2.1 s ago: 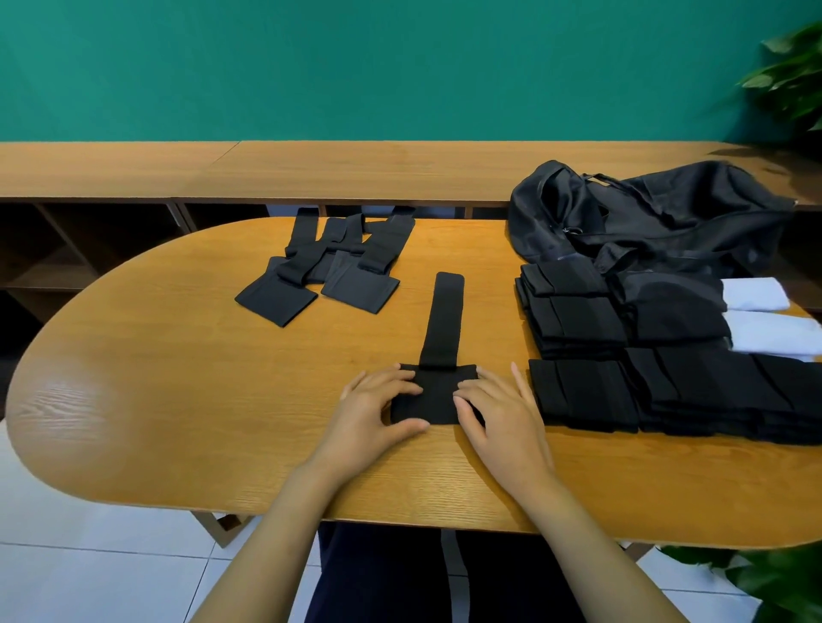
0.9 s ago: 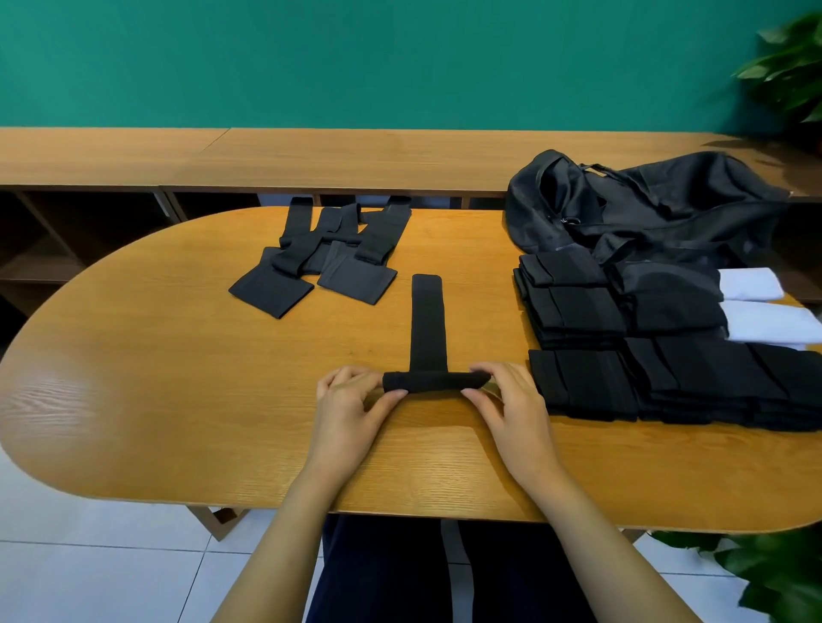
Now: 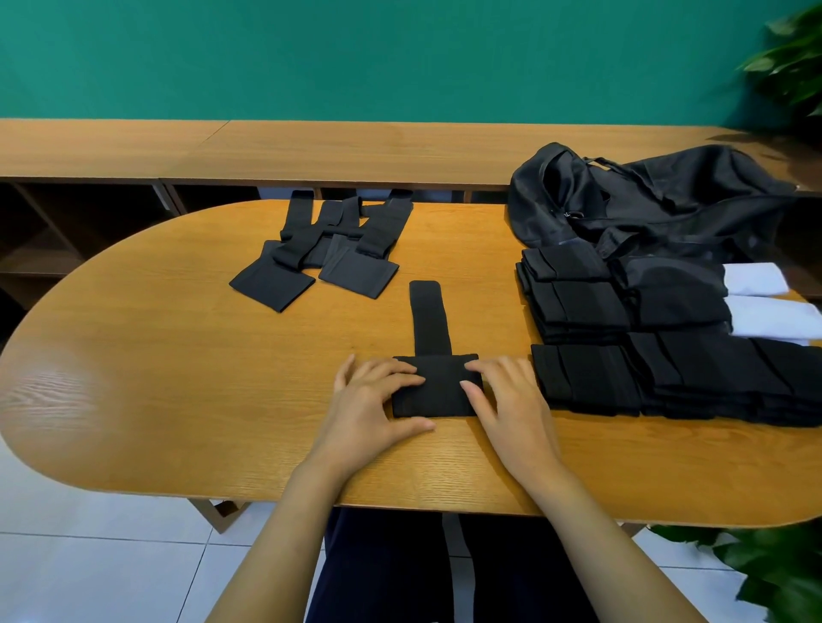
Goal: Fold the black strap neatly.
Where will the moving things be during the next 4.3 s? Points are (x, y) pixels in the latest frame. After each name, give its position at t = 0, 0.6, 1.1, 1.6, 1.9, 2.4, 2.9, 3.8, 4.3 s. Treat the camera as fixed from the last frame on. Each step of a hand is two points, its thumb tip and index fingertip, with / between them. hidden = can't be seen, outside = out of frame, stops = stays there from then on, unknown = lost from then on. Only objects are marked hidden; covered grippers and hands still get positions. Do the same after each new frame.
black wrist wrap with strap: (435, 379) (437, 382) (437, 381) (435, 376) (436, 377) (437, 395) (430, 407) (431, 392) (430, 389)
left hand: (435, 416)/(424, 371) (434, 404)/(418, 380) (410, 380)/(391, 390) (416, 387)/(396, 381) (410, 380)/(392, 346) (403, 372)/(403, 342) (404, 372)/(414, 340) (429, 400)/(429, 368) (435, 425)/(428, 360)
right hand: (465, 381)/(467, 364) (458, 387)/(451, 383) (450, 386)/(457, 358) (472, 376)/(470, 370) (473, 373)/(479, 339) (464, 382)/(471, 343) (454, 389)/(445, 348) (452, 387)/(448, 356) (434, 417)/(437, 368)

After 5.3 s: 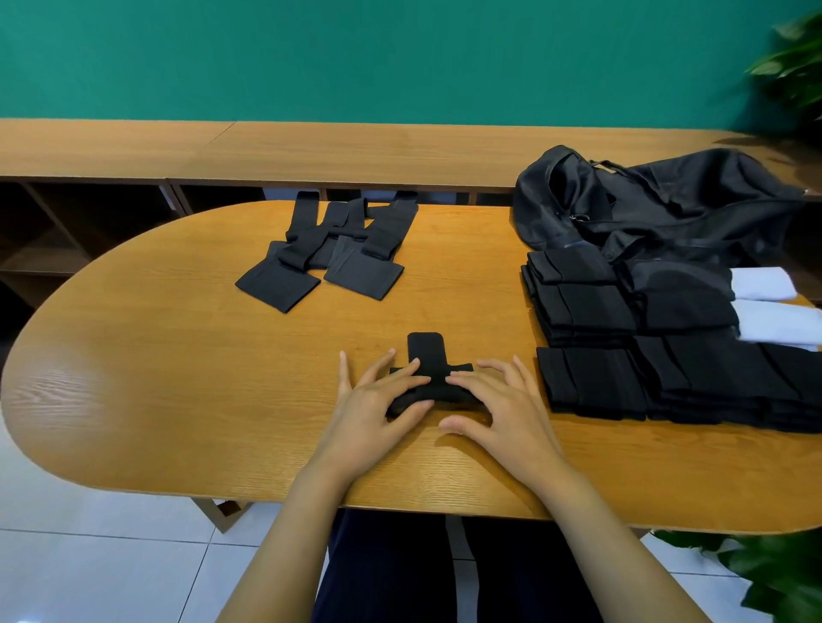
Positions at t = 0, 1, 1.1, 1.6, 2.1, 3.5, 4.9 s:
black wrist wrap with strap: (433, 385) (430, 372) (432, 373) (434, 365) (576, 336) (588, 366) (588, 366)
black wrist wrap with strap: (367, 267) (367, 267) (367, 267) (367, 267) (367, 267) (367, 267) (445, 386)
left hand: (431, 399)/(434, 369) (424, 391)/(400, 348) (434, 409)/(414, 360) (417, 380)/(411, 353) (395, 367)/(395, 341) (370, 323)/(374, 311) (444, 426)/(434, 387)
right hand: (440, 414)/(444, 371) (467, 379)/(475, 349) (470, 381)/(470, 364) (434, 415)/(434, 391) (579, 390)/(584, 373) (434, 366)/(434, 349) (470, 374)/(469, 386)

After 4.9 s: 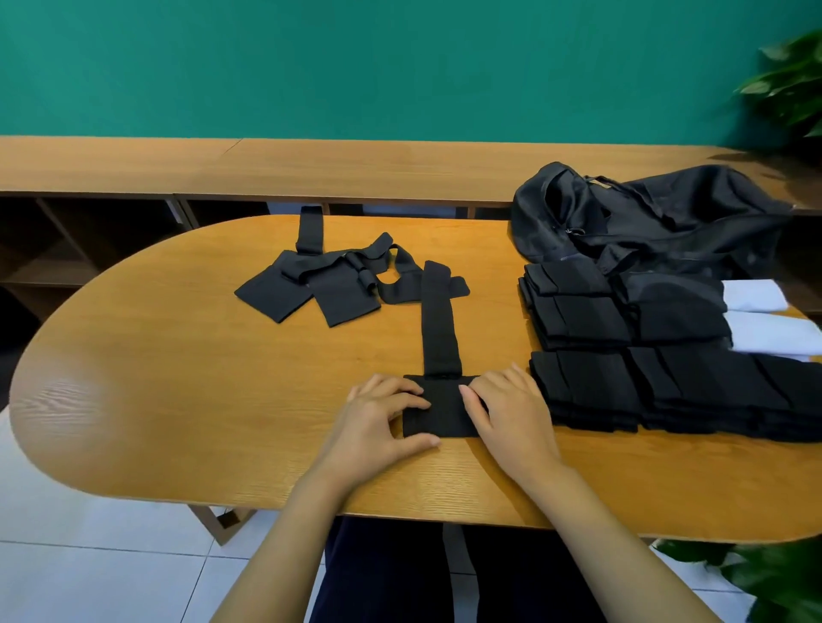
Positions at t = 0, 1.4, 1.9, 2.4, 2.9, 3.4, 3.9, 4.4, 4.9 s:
black wrist wrap with strap: (443, 396) (442, 383) (443, 381) (441, 391) (435, 389) (448, 406) (455, 415) (457, 407) (460, 416)
left hand: (442, 435)/(433, 397) (404, 396)/(399, 400) (408, 392)/(383, 337) (408, 399)/(397, 358) (406, 338)/(410, 313) (415, 327)/(409, 301) (449, 458)/(442, 401) (438, 432)/(438, 406) (418, 418)/(419, 409)
right hand: (468, 384)/(467, 396) (474, 399)/(476, 372) (475, 403)/(493, 350) (476, 402)/(485, 363) (423, 374)/(429, 346) (444, 396)/(439, 362) (478, 420)/(464, 398) (477, 428)/(471, 405) (486, 421)/(479, 400)

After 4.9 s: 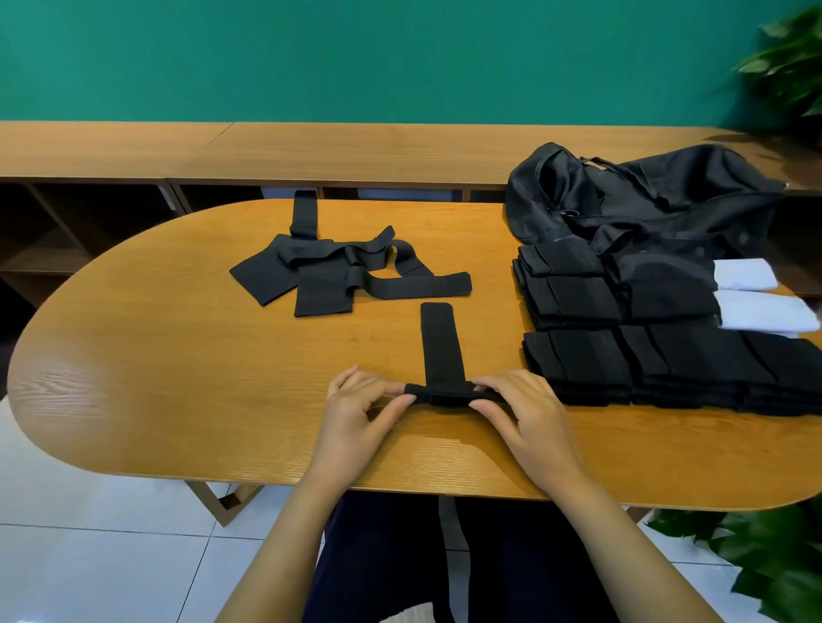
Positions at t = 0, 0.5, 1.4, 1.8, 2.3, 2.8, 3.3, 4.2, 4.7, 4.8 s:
black wrist wrap with strap: (450, 389) (449, 385) (449, 410) (444, 404) (434, 404) (433, 397) (438, 403) (432, 380) (421, 372) (413, 368)
left hand: (411, 393)/(412, 386) (410, 393)/(406, 379) (407, 372)/(437, 346) (399, 372)/(428, 343) (425, 440)/(421, 380) (408, 407)/(418, 389) (405, 415)/(409, 391) (395, 403)/(368, 337) (398, 399)/(398, 375) (392, 392)/(392, 375)
right hand: (477, 396)/(471, 376) (491, 392)/(488, 355) (481, 395)/(475, 368) (479, 395)/(469, 374) (455, 412)/(439, 389) (446, 434)/(444, 388) (468, 407)/(462, 392) (474, 398)/(484, 344) (450, 410)/(447, 400) (425, 426)/(424, 411)

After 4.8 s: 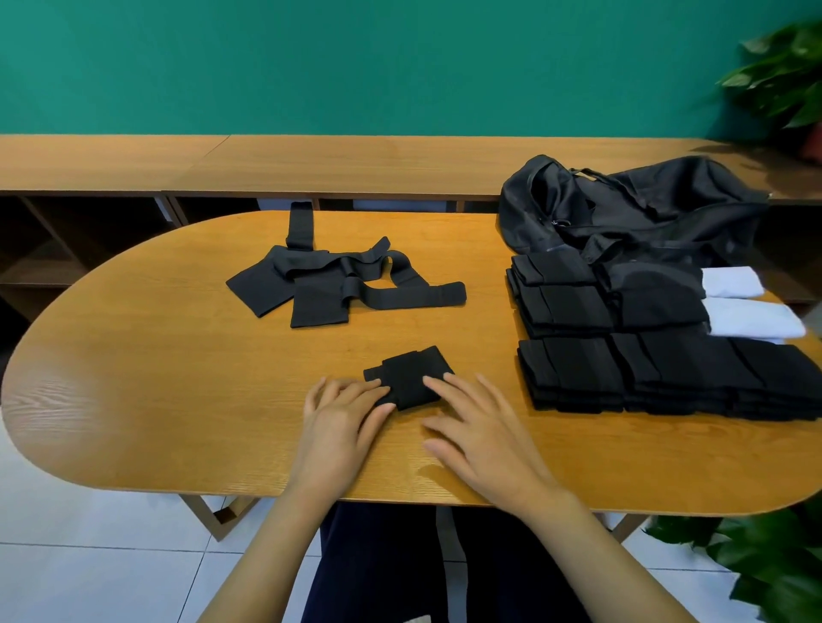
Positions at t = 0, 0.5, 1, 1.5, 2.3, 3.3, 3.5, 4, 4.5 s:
black wrist wrap with strap: (410, 378) (533, 322) (582, 352) stops
black wrist wrap with strap: (322, 298) (322, 298) (322, 298) (322, 298) (411, 322) (431, 322) (431, 329) (453, 358) (446, 365)
black wrist wrap with strap: (266, 281) (266, 281) (266, 281) (266, 281) (304, 340) (341, 367) (341, 367) (330, 370) (286, 368)
black wrist wrap with strap: (369, 270) (369, 270) (369, 270) (369, 270) (369, 270) (369, 270) (369, 270) (369, 270) (356, 304)
black wrist wrap with strap: (299, 239) (299, 239) (299, 239) (299, 239) (299, 239) (281, 281) (275, 314) (242, 325) (242, 325)
left hand: (388, 402)/(389, 385) (376, 391)/(364, 352) (376, 395)/(371, 364) (337, 349)/(338, 331) (327, 352)/(328, 356) (298, 309)/(302, 301) (295, 345)/(302, 338) (388, 363)/(379, 338) (401, 300)/(407, 279)
right hand: (422, 436)/(420, 420) (518, 382)/(536, 355) (564, 386)/(563, 376) (370, 359)/(371, 336) (400, 344)/(422, 352) (408, 339)/(412, 352) (406, 351)/(413, 351) (430, 394)/(435, 391) (428, 313)/(430, 296)

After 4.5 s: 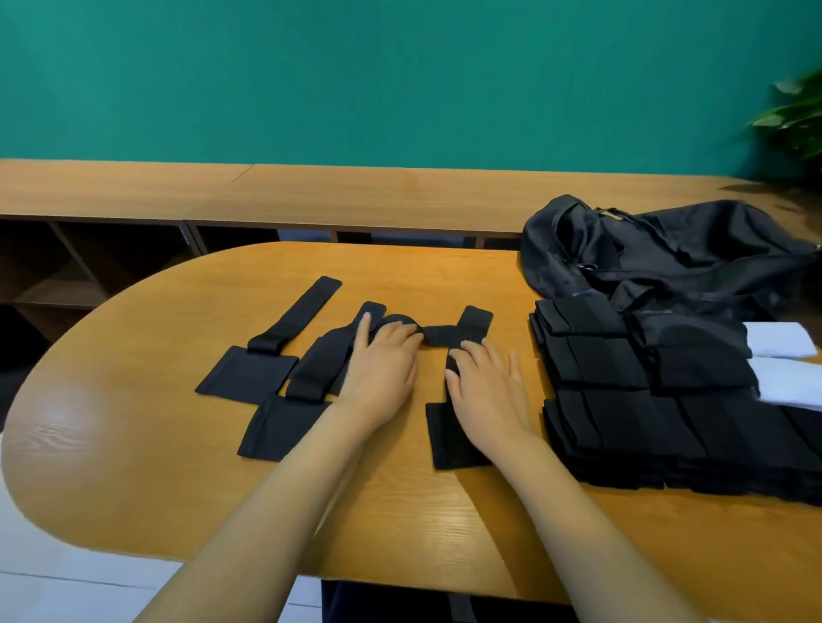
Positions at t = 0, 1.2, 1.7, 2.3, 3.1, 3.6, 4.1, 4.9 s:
black wrist wrap with strap: (465, 421) (456, 419) (449, 449) (459, 478) (463, 463) (460, 479) stops
black wrist wrap with strap: (372, 357) (357, 371) stops
left hand: (419, 349)/(425, 325) (432, 398)/(436, 365) (426, 485)/(427, 464) (434, 509)/(431, 475) (425, 484)/(413, 427) (430, 489)/(415, 427) (449, 518)/(448, 468) (451, 520)/(437, 456)
right hand: (448, 365)/(450, 344) (452, 397)/(452, 365) (461, 510)/(461, 466) (490, 490)/(478, 483) (493, 483)/(512, 425) (496, 478)/(505, 441) (480, 496)/(478, 460) (493, 490)/(479, 476)

